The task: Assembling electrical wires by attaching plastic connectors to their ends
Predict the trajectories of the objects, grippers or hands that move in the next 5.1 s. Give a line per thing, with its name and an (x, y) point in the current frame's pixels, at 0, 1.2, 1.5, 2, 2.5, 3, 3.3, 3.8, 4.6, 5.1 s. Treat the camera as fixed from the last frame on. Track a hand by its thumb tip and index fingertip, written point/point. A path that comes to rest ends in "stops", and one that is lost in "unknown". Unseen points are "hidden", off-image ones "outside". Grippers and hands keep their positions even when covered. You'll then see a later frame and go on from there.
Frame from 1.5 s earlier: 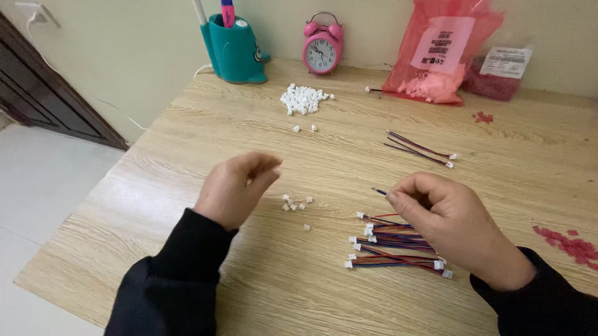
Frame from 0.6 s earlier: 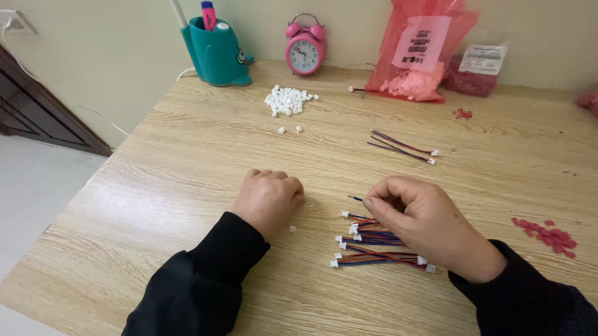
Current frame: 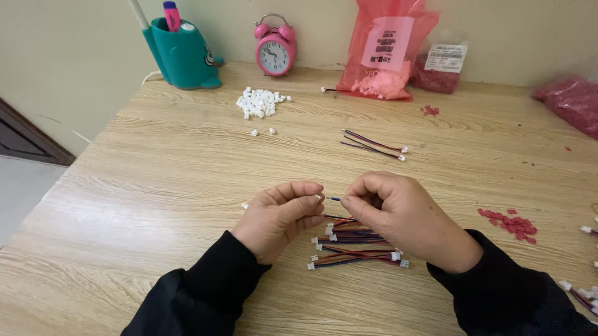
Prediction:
small white plastic connector: (319, 197) (325, 206) (325, 206) (325, 206) (326, 207) (329, 205) (321, 199) (322, 199) (324, 198) (319, 200)
left hand: (318, 203)/(319, 192) (319, 206)/(326, 199) (319, 208)/(325, 201) (320, 206)/(325, 198) (322, 207)/(327, 198) (326, 207)/(331, 198) (316, 199)/(321, 191) (327, 205)/(329, 207) (317, 199)/(324, 195) (315, 198)/(325, 192)

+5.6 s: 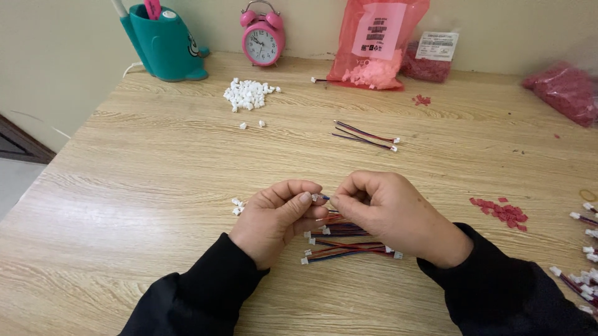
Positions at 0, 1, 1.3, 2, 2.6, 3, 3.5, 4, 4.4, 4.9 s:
three-colour wire with white plug: (353, 203) (358, 205) (358, 205) (355, 205) (343, 199) (348, 198) (347, 199) (350, 178) (345, 202) (350, 195)
small white plastic connector: (314, 197) (320, 202) (322, 202) (324, 205) (310, 192) (314, 196) (315, 196) (318, 177) (315, 208) hidden
left hand: (308, 195)/(318, 189) (317, 202)/(319, 189) (314, 200)/(318, 193) (319, 204)/(322, 198) (306, 191)/(312, 185) (307, 195)/(313, 190) (310, 195)/(316, 191) (309, 188)/(310, 174) (314, 197)/(316, 179) (315, 202)/(321, 188)
right hand: (334, 202)/(335, 208) (335, 209)/(340, 215) (335, 210)/(340, 215) (329, 205)/(334, 214) (323, 210)/(321, 213) (331, 200)/(339, 207) (327, 200)/(335, 209) (337, 180)/(334, 180) (342, 206)/(342, 193) (381, 156)/(391, 149)

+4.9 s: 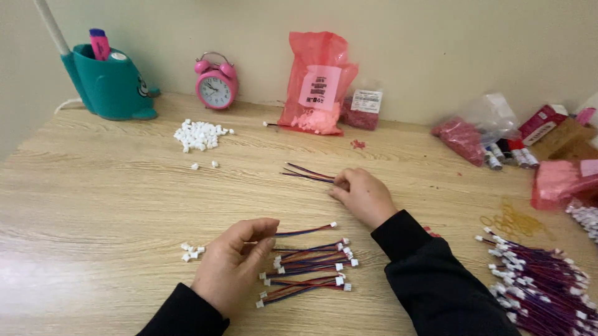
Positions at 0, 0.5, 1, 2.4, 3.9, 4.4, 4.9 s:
three-colour wire with white plug: (304, 231) (309, 230) (296, 241) stops
three-colour wire with white plug: (310, 177) (315, 179) (326, 180) (305, 216) (305, 220) (283, 239) (281, 247)
left hand: (271, 240)/(276, 226) (299, 259)/(294, 229) (287, 232)/(284, 200) (264, 228)/(269, 230) (269, 219)/(271, 224) (264, 226)/(266, 231) (191, 251)/(194, 239)
right hand: (329, 193)/(337, 187) (329, 188)/(335, 187) (340, 191)/(341, 176) (336, 195)/(333, 188) (288, 213)/(294, 225) (280, 230)/(285, 239) (275, 238)/(279, 250)

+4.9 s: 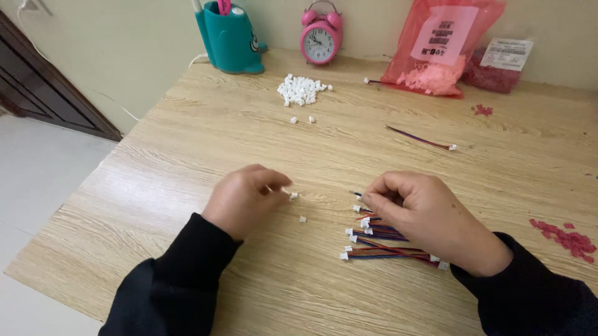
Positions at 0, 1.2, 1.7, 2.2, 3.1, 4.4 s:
three-colour wire with white plug: (383, 203) (402, 197) (401, 199) (403, 198) (402, 200) (400, 191)
left hand: (285, 196)/(288, 186) (354, 185)/(359, 177) (359, 191)/(364, 180) (359, 190)/(364, 183) (363, 192)/(364, 180) (358, 183)/(362, 179)
right hand: (366, 198)/(369, 211) (379, 193)/(386, 206) (382, 195)/(389, 206) (380, 198)/(384, 206) (380, 199)/(386, 206) (380, 184)/(372, 185)

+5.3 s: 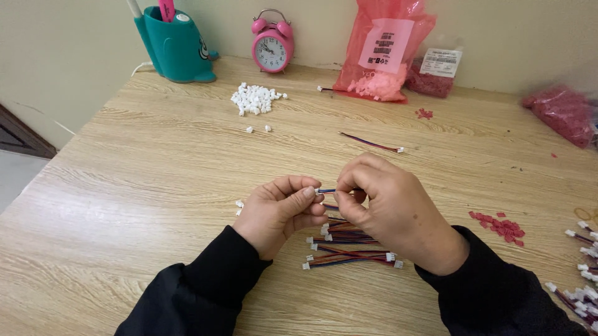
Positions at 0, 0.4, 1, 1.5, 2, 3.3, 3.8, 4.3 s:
three-colour wire with white plug: (351, 193) (351, 193) (349, 196) (359, 207) (346, 210) stops
three-colour wire with white plug: (371, 144) (371, 144) (371, 144) (371, 142) (369, 143) (358, 202) (359, 194) (356, 193)
left hand: (312, 190)/(317, 187) (311, 189)/(316, 185) (315, 191)/(318, 187) (322, 203)/(325, 199) (324, 189)/(329, 174) (330, 206)/(334, 206) (324, 193)/(324, 188) (323, 189)/(324, 185)
right hand: (335, 192)/(342, 197) (334, 191)/(342, 198) (328, 192)/(335, 200) (382, 146)/(384, 145) (389, 153)/(387, 155) (336, 200)/(339, 205) (343, 186)/(343, 195) (340, 185)/(342, 204)

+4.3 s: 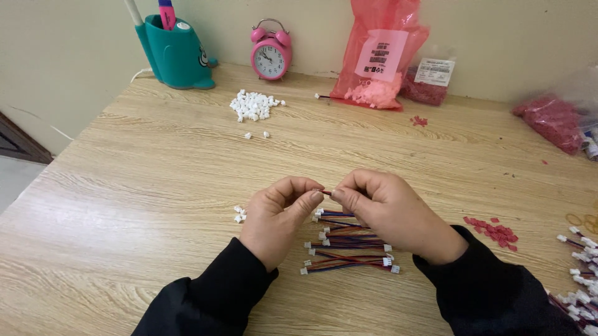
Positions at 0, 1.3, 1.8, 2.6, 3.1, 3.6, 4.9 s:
small white plastic connector: hidden hidden hidden (303, 195) (315, 195) (317, 199) (319, 201)
left hand: (321, 193)/(321, 189) (314, 192)/(318, 190) (226, 184)/(228, 166) (302, 195)/(301, 191) (306, 187)/(316, 192) (309, 189)/(319, 196) (314, 192)/(320, 202)
right hand: (337, 189)/(340, 207) (324, 192)/(315, 196) (334, 193)/(331, 196) (329, 203)/(328, 209) (336, 202)/(338, 205) stops

